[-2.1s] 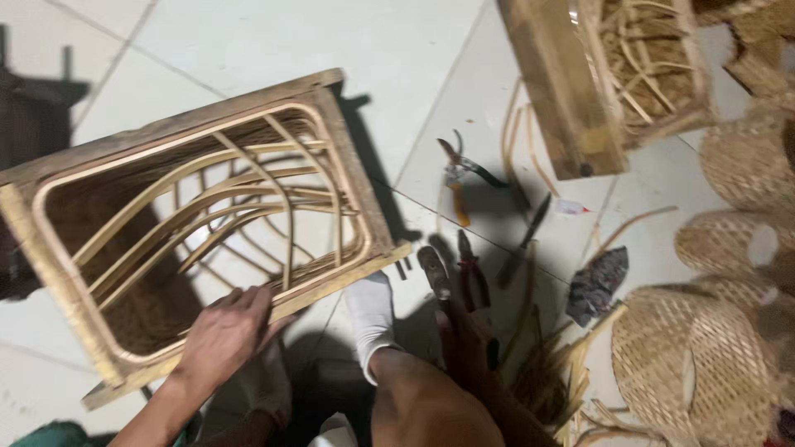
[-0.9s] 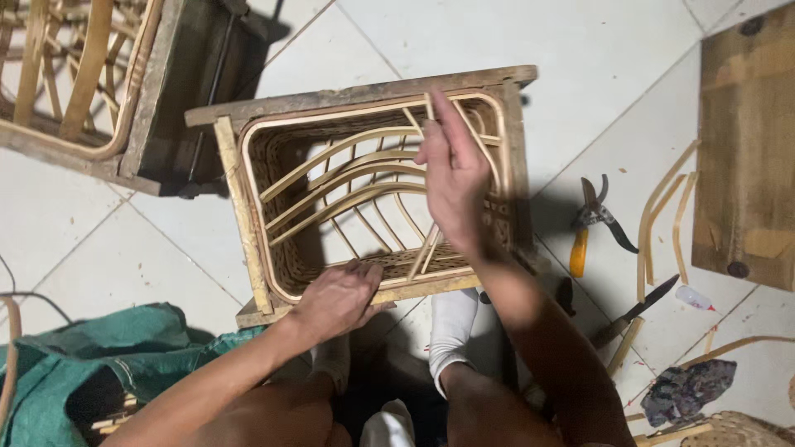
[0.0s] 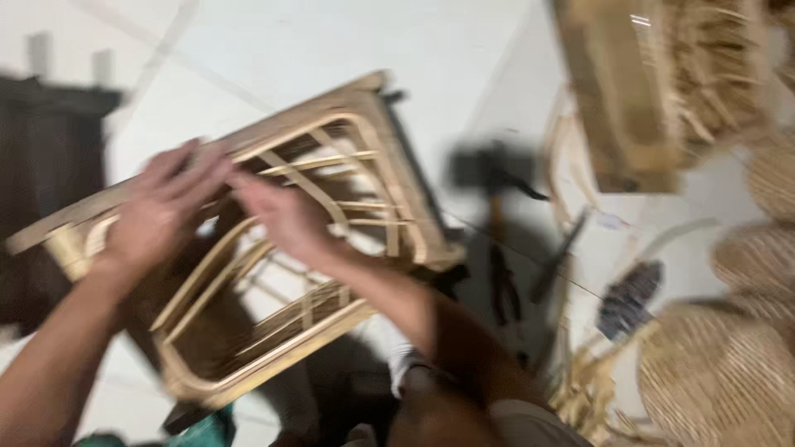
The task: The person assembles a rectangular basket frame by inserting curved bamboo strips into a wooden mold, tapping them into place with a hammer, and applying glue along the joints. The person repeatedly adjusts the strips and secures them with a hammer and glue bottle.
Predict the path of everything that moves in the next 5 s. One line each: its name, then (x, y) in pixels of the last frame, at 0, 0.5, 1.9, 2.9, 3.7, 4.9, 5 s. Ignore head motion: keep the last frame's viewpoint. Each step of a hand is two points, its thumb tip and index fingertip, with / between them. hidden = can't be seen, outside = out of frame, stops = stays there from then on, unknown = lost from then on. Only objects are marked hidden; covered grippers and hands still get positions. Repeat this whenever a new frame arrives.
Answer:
wooden mold with woven basket frame: (255, 248) (234, 258) (306, 219) (284, 226) (302, 224) (286, 222) (280, 216)
thin curved bamboo strip: (292, 248) (304, 213) stops
wide curved bamboo strip: (571, 159) (571, 159) (571, 159) (568, 79) (241, 206) (306, 202) (306, 202)
left hand: (190, 200)/(234, 159) (216, 368)/(205, 340) (160, 242)/(174, 185) (248, 386)/(248, 351) (223, 165)/(221, 131) (257, 372)/(272, 332) (249, 363)/(265, 325)
right hand: (257, 204)/(232, 163) (553, 111)/(566, 104) (234, 230)/(220, 203) (567, 102)/(577, 78) (279, 194)/(269, 165) (483, 251)/(489, 233) (462, 226)/(473, 197)

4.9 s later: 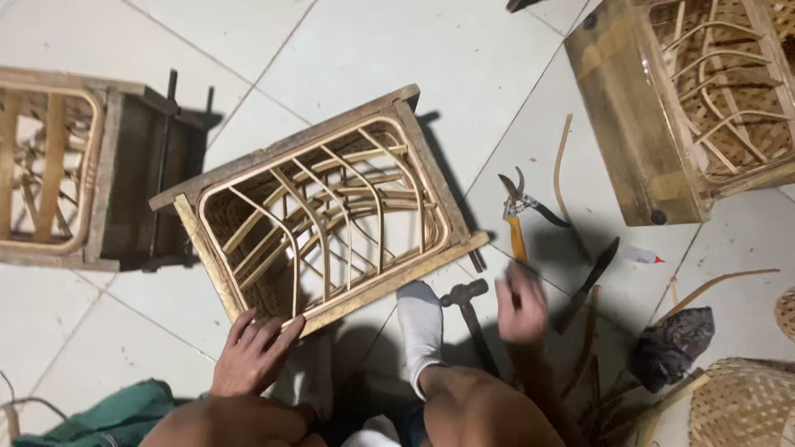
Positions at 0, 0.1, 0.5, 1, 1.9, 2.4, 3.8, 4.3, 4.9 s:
wooden mold with woven basket frame: (323, 223) (319, 218) (341, 160) (358, 165) (399, 164) (402, 163) (385, 182) (379, 186) (371, 183)
ball-peen hammer: (473, 325) (473, 325) (473, 325) (473, 325) (480, 310) (534, 270) (488, 317) (435, 318) (503, 288)
left hand: (279, 352)/(296, 316) (274, 344)/(292, 308) (243, 229)/(251, 197) (329, 214)/(295, 190) (330, 261)/(317, 242) (332, 257)/(323, 241) (342, 321)/(340, 286) (339, 318)/(345, 292) (315, 317)/(355, 300)
right hand: (502, 273)/(510, 257) (480, 243)/(492, 217) (442, 271)/(437, 261) (495, 163)/(496, 156) (483, 337)/(477, 325) (521, 293)/(520, 270) (491, 347)/(487, 330) (446, 344)/(447, 311) (500, 313)/(500, 301)

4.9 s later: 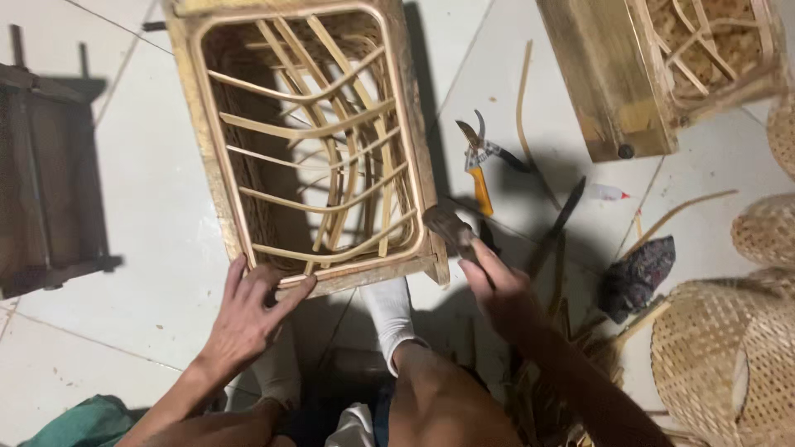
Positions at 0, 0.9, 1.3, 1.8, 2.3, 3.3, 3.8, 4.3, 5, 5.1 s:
wooden mold with woven basket frame: (308, 139) (324, 168) (340, 160) (317, 145) (280, 145) (314, 161) (331, 155) (337, 158) stops
ball-peen hammer: (466, 243) outside outside (428, 174) (459, 301) (459, 301) hidden hidden hidden hidden
glue bottle with red nozzle: (606, 192) (606, 192) (606, 192) (606, 192) (606, 192) (583, 104) (310, 7) outside (316, 3) (315, 4)
left hand: (268, 299)/(308, 275) (301, 303)/(294, 279) (310, 298)/(307, 268) (301, 303)/(288, 264) (274, 306)/(257, 273) (208, 205)/(185, 170) (224, 24)/outside (232, 52)/(174, 4) stops
right hand: (466, 269)/(465, 256) (408, 10)/(407, 4) outside (488, 302)/(492, 288) (519, 261)/(524, 253) (608, 97)/(570, 68) (310, 32)/outside (293, 10)/outside (331, 3)/outside (332, 5)/outside

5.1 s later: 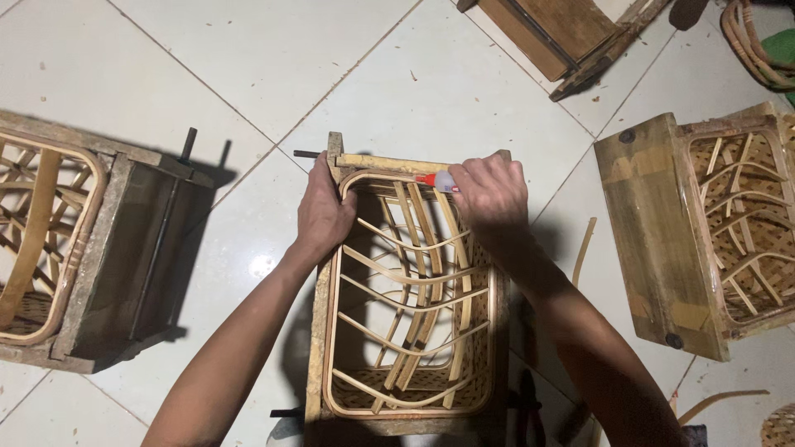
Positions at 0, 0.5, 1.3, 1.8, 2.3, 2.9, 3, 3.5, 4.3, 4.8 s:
wooden mold with woven basket frame: (410, 294) (409, 295) (404, 299) (406, 299) (405, 301) (396, 301) (397, 299) (390, 297) (394, 295) (388, 291)
glue bottle with red nozzle: (441, 181) (462, 181) (498, 187) (511, 188) (526, 194) (532, 221) (533, 259) (503, 262) (501, 295) (496, 343)
right hand: (455, 186)/(455, 169) (469, 174)/(475, 164) (507, 190)/(511, 168) (519, 193)/(524, 176) (530, 201)/(542, 184) (527, 229)/(540, 218) (525, 283)/(544, 283) (501, 250)/(496, 271) (499, 283)/(498, 309) (495, 343)/(490, 360)

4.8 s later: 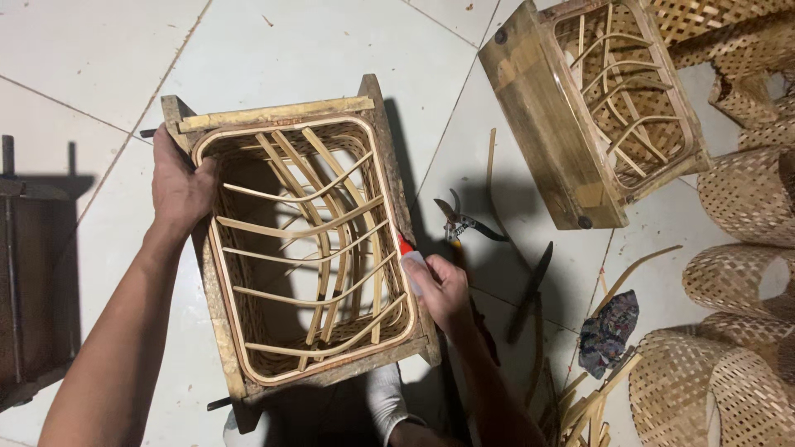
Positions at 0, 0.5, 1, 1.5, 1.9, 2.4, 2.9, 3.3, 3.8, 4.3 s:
wooden mold with woven basket frame: (302, 248) (299, 246) (297, 240) (301, 237) (306, 228) (310, 227) (320, 222) stops
glue bottle with red nozzle: (414, 264) (426, 311) (421, 311) (431, 362) (446, 342) (437, 332) (410, 337) (398, 339) (390, 337) (361, 342)
left hand: (212, 157)/(180, 112) (216, 149)/(184, 111) (222, 146)/(190, 114) (214, 214)/(183, 183) (274, 375)/(236, 325) (275, 371)/(234, 321) (280, 365)/(235, 317) (281, 375)/(241, 310) stops
right hand: (411, 264)/(413, 282) (421, 308)/(428, 329) (419, 312)/(420, 324) (431, 363)/(429, 378) (457, 355)/(458, 327) (455, 340)/(444, 321) (428, 349)/(416, 326) (419, 348)/(407, 328) (410, 353)/(398, 328) (385, 353)/(365, 334)

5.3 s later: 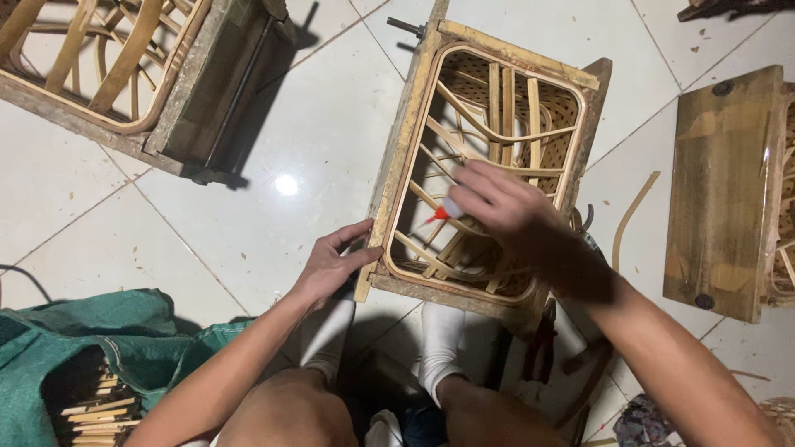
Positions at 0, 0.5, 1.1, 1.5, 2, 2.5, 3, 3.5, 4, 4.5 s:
wooden mold with woven basket frame: (487, 171) (486, 170) (487, 174) (484, 176) (482, 178) (480, 182) (479, 188) (471, 177) stops
glue bottle with red nozzle: (451, 209) (412, 198) (425, 152) (431, 134) (433, 117) (443, 88) (444, 71) (491, 10) (461, 16) (453, 9)
right hand: (469, 206)/(458, 192) (424, 194)/(403, 183) (435, 143)/(411, 136) (452, 122)/(422, 114) (474, 95)/(426, 93) (483, 67)/(439, 63) (467, 57)/(438, 52) (531, 1)/outside (482, 3)/outside outside

